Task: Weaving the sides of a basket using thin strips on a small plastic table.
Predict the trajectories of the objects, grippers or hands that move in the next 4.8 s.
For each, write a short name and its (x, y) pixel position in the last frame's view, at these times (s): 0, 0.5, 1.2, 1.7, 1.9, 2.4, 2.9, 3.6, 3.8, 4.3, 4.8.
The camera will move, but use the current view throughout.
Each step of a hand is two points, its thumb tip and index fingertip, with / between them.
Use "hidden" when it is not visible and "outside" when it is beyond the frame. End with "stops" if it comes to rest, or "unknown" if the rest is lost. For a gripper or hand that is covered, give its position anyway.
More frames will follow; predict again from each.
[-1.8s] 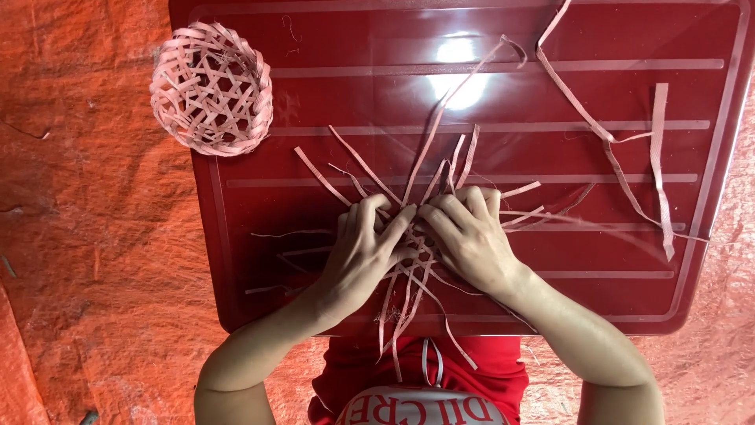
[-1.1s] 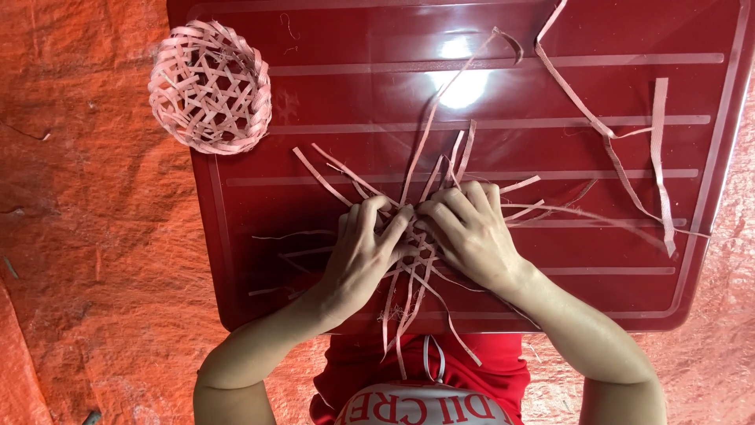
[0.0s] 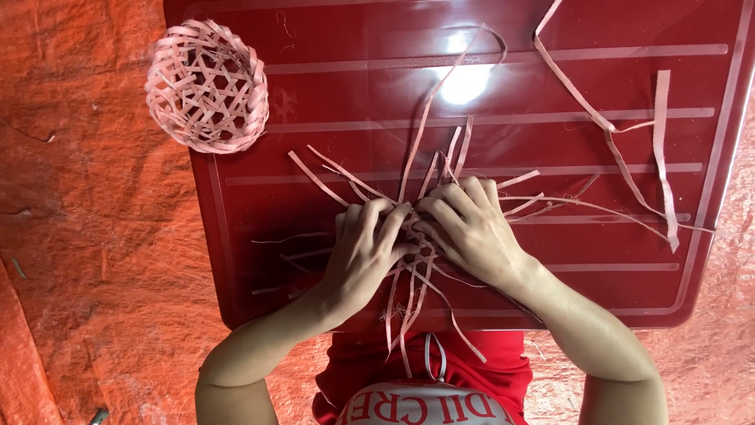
partly woven pink strip basket: (416, 238) (413, 246) (417, 248) (419, 245) (414, 244) (417, 253) (418, 253) (413, 253) (414, 253) stops
left hand: (399, 246)/(407, 201) (414, 253)/(400, 217) (403, 233)/(401, 212) (407, 216)/(415, 194) (406, 215)/(414, 208) (404, 232)/(425, 226) (400, 222)/(421, 221) (412, 222)/(415, 210) (415, 220)/(417, 208) (406, 213)/(422, 203) (405, 217)/(422, 208)
right hand: (421, 222)/(423, 206) (426, 239)/(423, 220) (440, 231)/(420, 228) (438, 235)/(435, 231) (436, 236)/(431, 232) (434, 229)/(428, 185) (436, 229)/(432, 207) (445, 226)/(436, 205) (447, 214)/(439, 201) (446, 229)/(445, 221) (448, 238)/(434, 226)

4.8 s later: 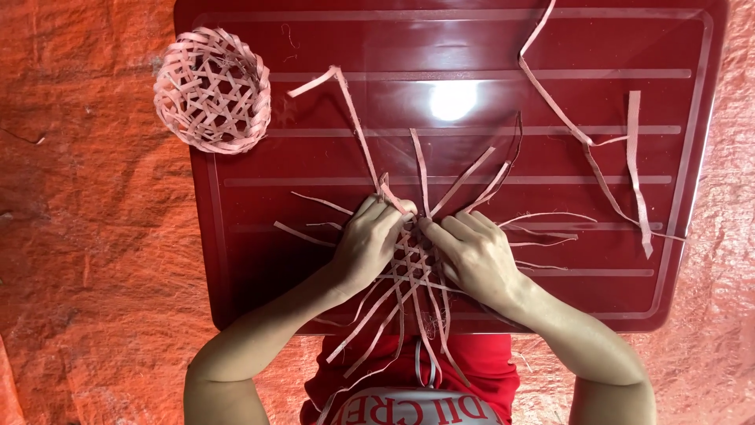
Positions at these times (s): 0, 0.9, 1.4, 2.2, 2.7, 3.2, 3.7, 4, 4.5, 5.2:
partly woven pink strip basket: (412, 255) (414, 254) (412, 253) (413, 255) (411, 254) (411, 252) (409, 251) (408, 251) (411, 251) (402, 241)
left hand: (398, 220)/(414, 211) (388, 248)/(397, 223) (378, 242)/(399, 226) (384, 242)/(406, 219) (383, 246)/(403, 218) (411, 246)/(410, 206) (398, 222)/(410, 217) (394, 220)/(410, 214) (391, 219)/(406, 212) (394, 205)/(395, 204)
right hand: (439, 239)/(426, 228) (436, 235)/(425, 227) (432, 233)/(424, 223) (428, 240)/(424, 217) (430, 242)/(431, 234) (427, 239)/(425, 222) (427, 233)/(423, 222) (432, 235)/(420, 223) (437, 237)/(419, 220) (414, 249)/(414, 215)

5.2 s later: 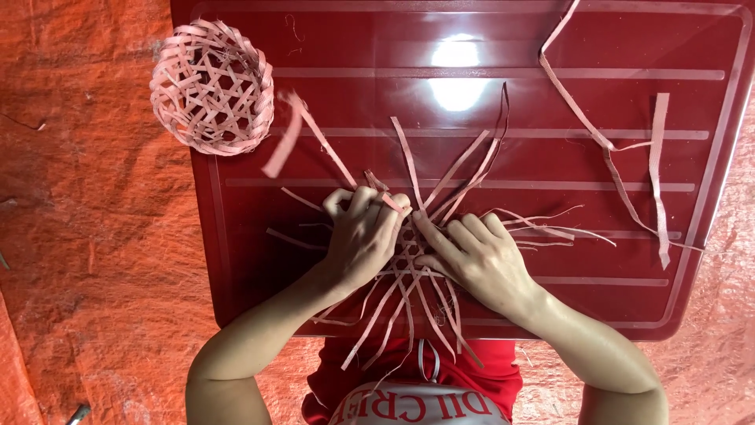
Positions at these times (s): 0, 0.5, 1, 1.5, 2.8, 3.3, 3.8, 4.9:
partly woven pink strip basket: (408, 247) (405, 250) (414, 251) (412, 251) (416, 255) (421, 253) (416, 259) (406, 268)
left hand: (401, 208)/(401, 208) (396, 219)/(384, 192) (407, 242)/(410, 216) (391, 240)/(407, 220) (401, 245)/(408, 222) (394, 240)/(401, 232) (408, 244)/(410, 218) (398, 249)/(412, 242)
right hand: (420, 256)/(421, 221) (420, 257)/(424, 226) (420, 261)/(427, 225) (421, 260)/(427, 230) (423, 270)/(424, 229) (513, 312)/(545, 308) (505, 249)/(498, 243) (445, 255)/(422, 195)

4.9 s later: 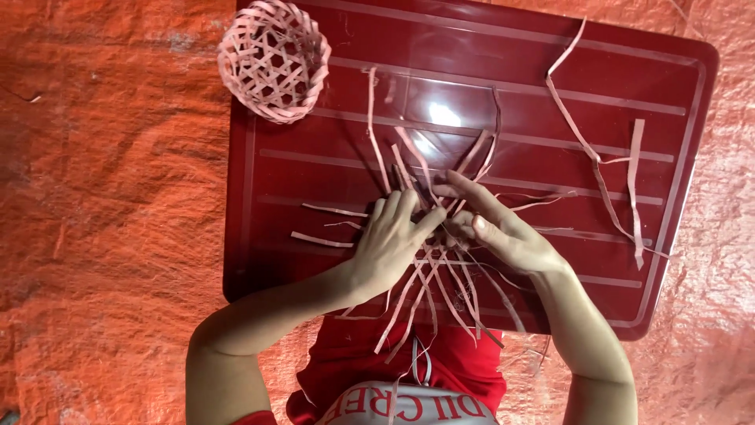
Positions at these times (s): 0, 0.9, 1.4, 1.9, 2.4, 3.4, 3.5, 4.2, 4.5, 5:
left hand: (420, 225)/(436, 216) (431, 230)/(454, 198) (426, 228)/(432, 202) (428, 227)/(434, 207) (421, 225)/(434, 203) (404, 207)/(430, 208) (402, 210)/(428, 209) (416, 211)/(430, 215) (425, 215)/(436, 217) (438, 211)/(455, 195)
right hand: (473, 220)/(451, 172) (472, 235)/(456, 221) (479, 218)/(478, 216) (475, 220)/(475, 218) (462, 216)/(464, 212) (464, 215)/(464, 215) (463, 217)/(463, 217) (454, 212)/(462, 205) (453, 216)/(457, 196) (460, 224)/(444, 225)

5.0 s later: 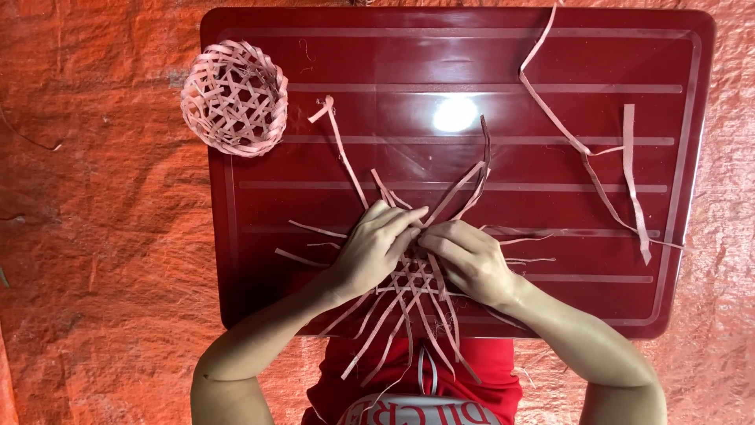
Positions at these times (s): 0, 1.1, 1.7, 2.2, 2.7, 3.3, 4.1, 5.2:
partly woven pink strip basket: (413, 262) (410, 263) (410, 252) (415, 250) (413, 247) (406, 251) (406, 250) (416, 245)
left hand: (415, 228)/(430, 211) (411, 230)/(425, 222) (404, 245)/(397, 193) (403, 232)/(429, 217) (380, 218)/(413, 207) (385, 223)/(415, 211) (378, 219)/(410, 208) (421, 261)/(408, 219)
right hand: (433, 243)/(417, 246) (426, 233)/(437, 213) (454, 233)/(457, 230) (437, 225)/(439, 218) (440, 220)/(439, 216) (435, 226)/(432, 220) (439, 230)/(438, 225) (433, 225)/(443, 220)

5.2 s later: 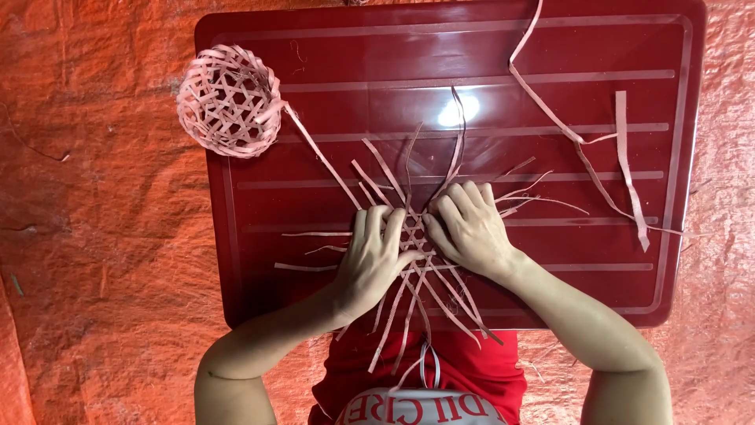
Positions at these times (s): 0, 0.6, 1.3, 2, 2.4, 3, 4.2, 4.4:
partly woven pink strip basket: (412, 238) (411, 240) (408, 243) (405, 247) (404, 249) (404, 252) (401, 248) (394, 250)
left hand: (418, 254)/(403, 213) (418, 249)/(404, 212) (409, 245)/(403, 211) (391, 220)/(392, 217) (384, 226)/(402, 206) (388, 216)/(413, 212) (383, 237)/(389, 223) (376, 233)/(392, 221)
right hand: (427, 217)/(438, 213) (427, 220)/(438, 214) (423, 221)/(436, 218) (424, 225)/(436, 220) (424, 222)/(437, 219) (419, 227)/(431, 224) (412, 240)/(432, 215) (408, 257)/(407, 241)

